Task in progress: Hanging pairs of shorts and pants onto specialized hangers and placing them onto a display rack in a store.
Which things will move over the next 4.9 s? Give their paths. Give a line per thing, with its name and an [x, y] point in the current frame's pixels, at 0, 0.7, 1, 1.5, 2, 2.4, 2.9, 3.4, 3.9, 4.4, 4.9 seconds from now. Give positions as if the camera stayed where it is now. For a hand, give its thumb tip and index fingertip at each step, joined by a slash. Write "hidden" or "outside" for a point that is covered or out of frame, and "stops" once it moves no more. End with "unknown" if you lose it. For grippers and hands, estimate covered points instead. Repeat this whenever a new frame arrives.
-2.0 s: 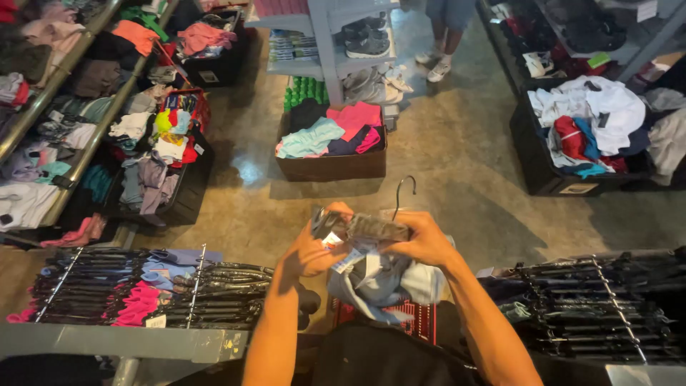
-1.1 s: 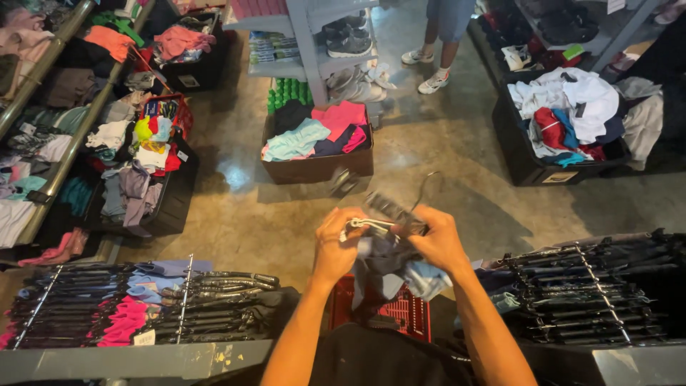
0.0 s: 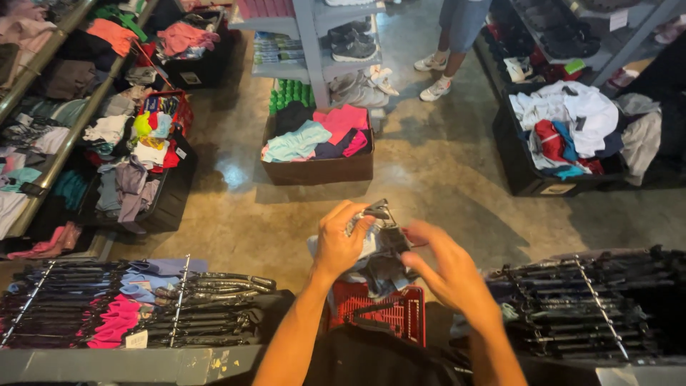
black clip hanger: [392, 234] [406, 226] [415, 222] [413, 229] [413, 228] [416, 230] [416, 232] [421, 240] [441, 234] [406, 206] [360, 199]
light blue denim shorts: [375, 263] [383, 266] [381, 260] [385, 263] [384, 264] [388, 268] [380, 263] [375, 269] [377, 264] [363, 244] [336, 242]
left hand: [372, 216]/[368, 207] [368, 210]/[366, 203] [372, 224]/[373, 208] [377, 223]/[374, 213] [380, 229]/[369, 221] [371, 223]/[371, 215] [372, 220]/[370, 211] [372, 225]/[371, 218] [383, 228]/[372, 207] [326, 197]/[318, 173] [266, 198]/[255, 178]
right hand: [405, 258]/[412, 227] [382, 214]/[385, 196] [404, 195]/[406, 186] [395, 210]/[393, 201] [397, 212]/[391, 208] [396, 216]/[392, 210] [394, 214]/[392, 208] [388, 223]/[391, 212] [380, 218]/[384, 196] [403, 241]/[417, 222] [421, 228]/[414, 222]

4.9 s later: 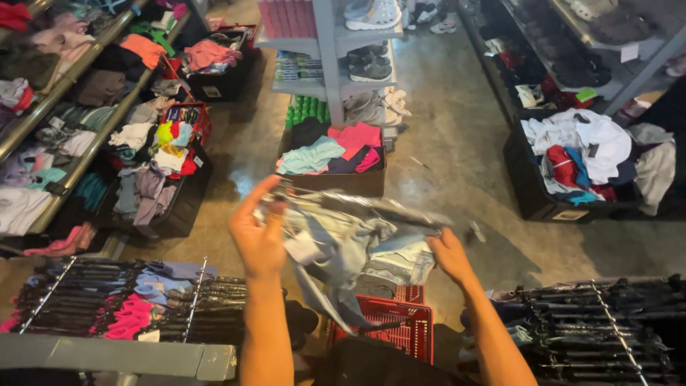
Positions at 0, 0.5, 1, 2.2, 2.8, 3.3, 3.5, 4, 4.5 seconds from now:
black clip hanger: [375, 205] [355, 198] [382, 189] [376, 236] [378, 233] [392, 217] [391, 217] [400, 213] [406, 214]
light blue denim shorts: [348, 249] [365, 254] [383, 246] [413, 306] [409, 285] [415, 273] [409, 270] [426, 269] [432, 273]
left hand: [286, 199]/[277, 180] [261, 195]/[257, 180] [294, 188]/[290, 173] [415, 232]/[418, 210] [426, 227]/[431, 198] [417, 207]/[424, 188] [406, 206]/[422, 193] [430, 196]/[427, 183] [440, 199]/[437, 185]
right hand: [431, 240]/[425, 234] [481, 228]/[474, 219] [496, 219]/[497, 193] [416, 239]/[422, 220] [446, 184]/[443, 183] [428, 215]/[432, 190] [426, 219]/[431, 197] [452, 198]/[455, 195] [456, 211]/[456, 204]

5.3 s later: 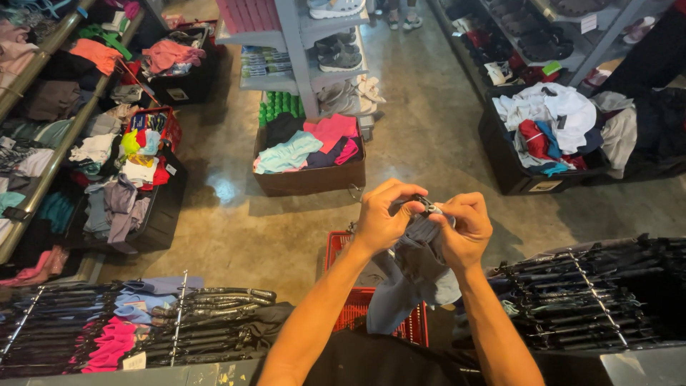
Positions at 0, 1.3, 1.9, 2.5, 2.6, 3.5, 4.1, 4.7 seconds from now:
black clip hanger: [391, 217] [404, 195] [429, 216] [462, 241] [463, 238] [409, 263] outside outside
light blue denim shorts: [413, 270] [364, 261] [386, 260] [422, 268] [424, 266] [398, 302] outside outside
left hand: [422, 204]/[422, 193] [280, 193]/[299, 228] [330, 174]/[337, 175] [389, 205]/[403, 195] [397, 203]/[411, 194] [376, 255]/[378, 242] outside outside
right hand: [430, 216]/[439, 208] [461, 248]/[470, 176] [517, 259]/[522, 266] [558, 303]/[559, 309] [563, 302]/[562, 309] [456, 230]/[455, 239] [376, 373]/[367, 358] outside

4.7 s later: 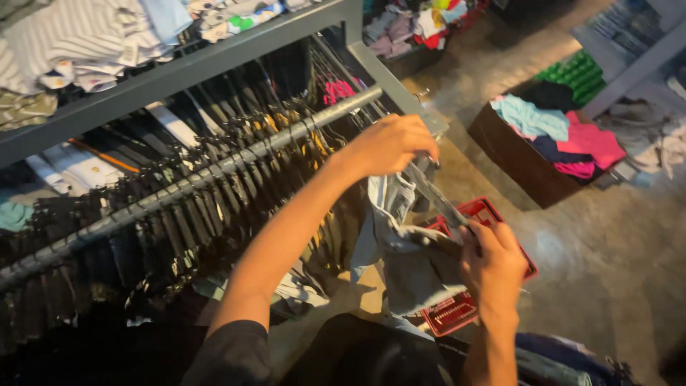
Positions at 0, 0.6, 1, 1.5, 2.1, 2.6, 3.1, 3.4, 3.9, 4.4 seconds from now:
black clip hanger: [437, 199] [417, 131] [412, 132] [407, 130] [401, 138] [399, 137] [399, 137] [399, 137] hidden hidden
light blue denim shorts: [407, 252] [421, 190] [430, 155] [423, 148] [419, 153] [426, 172] stops
left hand: [413, 151]/[432, 157] [377, 109]/[388, 107] [399, 110]/[392, 94] [393, 123]/[380, 101] [392, 123]/[380, 101] [380, 137]/[378, 94] [367, 129]/[367, 99] [432, 174]/[434, 170] [486, 239]/[490, 235] [519, 235]/[526, 233]
right hand: [465, 230]/[470, 224] [420, 166]/[420, 157] [402, 169]/[404, 151] [401, 176]/[402, 155] [401, 190]/[403, 158] [406, 197]/[419, 161] [442, 237]/[456, 214] [496, 249]/[515, 233] [553, 255]/[573, 242] [579, 274]/[603, 269]

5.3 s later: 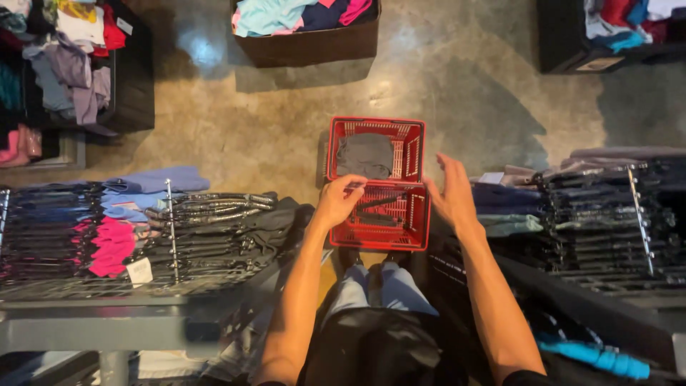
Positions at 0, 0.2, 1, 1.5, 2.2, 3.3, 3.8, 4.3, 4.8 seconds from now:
gray shorts: [364, 157] [364, 157] [369, 146] [376, 104] [367, 138] [459, 242] [438, 204] [418, 187] [388, 193]
left hand: [362, 190]/[363, 180] [363, 187]/[364, 180] [356, 204]/[357, 200] [352, 204]/[355, 200] [323, 124]/[325, 93] [432, 230]/[428, 159] [413, 163]/[388, 130] [381, 202]/[339, 124] [370, 213]/[362, 204]
right hand: [425, 180]/[441, 154] [414, 169]/[421, 146] [384, 163]/[390, 147] [390, 89]/[390, 87] [443, 218]/[449, 196] [496, 245]/[497, 210] [494, 214]/[545, 152] [462, 174]/[476, 137] [410, 153]/[431, 147]

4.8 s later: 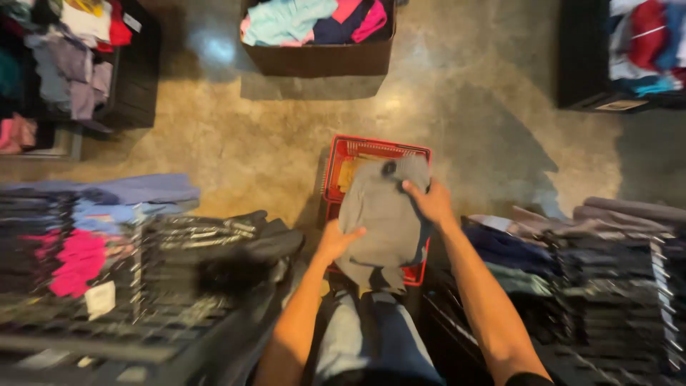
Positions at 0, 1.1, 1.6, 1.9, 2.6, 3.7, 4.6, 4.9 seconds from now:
gray shorts: [382, 217] [369, 242] stops
mustard yellow shorts: [348, 174] [358, 174] [376, 137] [387, 160] [395, 286] outside outside outside
left hand: [364, 233]/[358, 224] [347, 212]/[347, 207] [342, 204]/[340, 196] [360, 215]/[328, 181] [357, 170]/[350, 176] [414, 299]/[454, 233] [302, 250]/[318, 259] [257, 225]/[242, 201]
right hand: [404, 184]/[424, 180] [373, 176]/[380, 181] [394, 131]/[408, 138] [449, 113]/[460, 131] [506, 254]/[528, 254] [652, 377]/[636, 296] [511, 309]/[518, 259] [619, 258]/[648, 233]

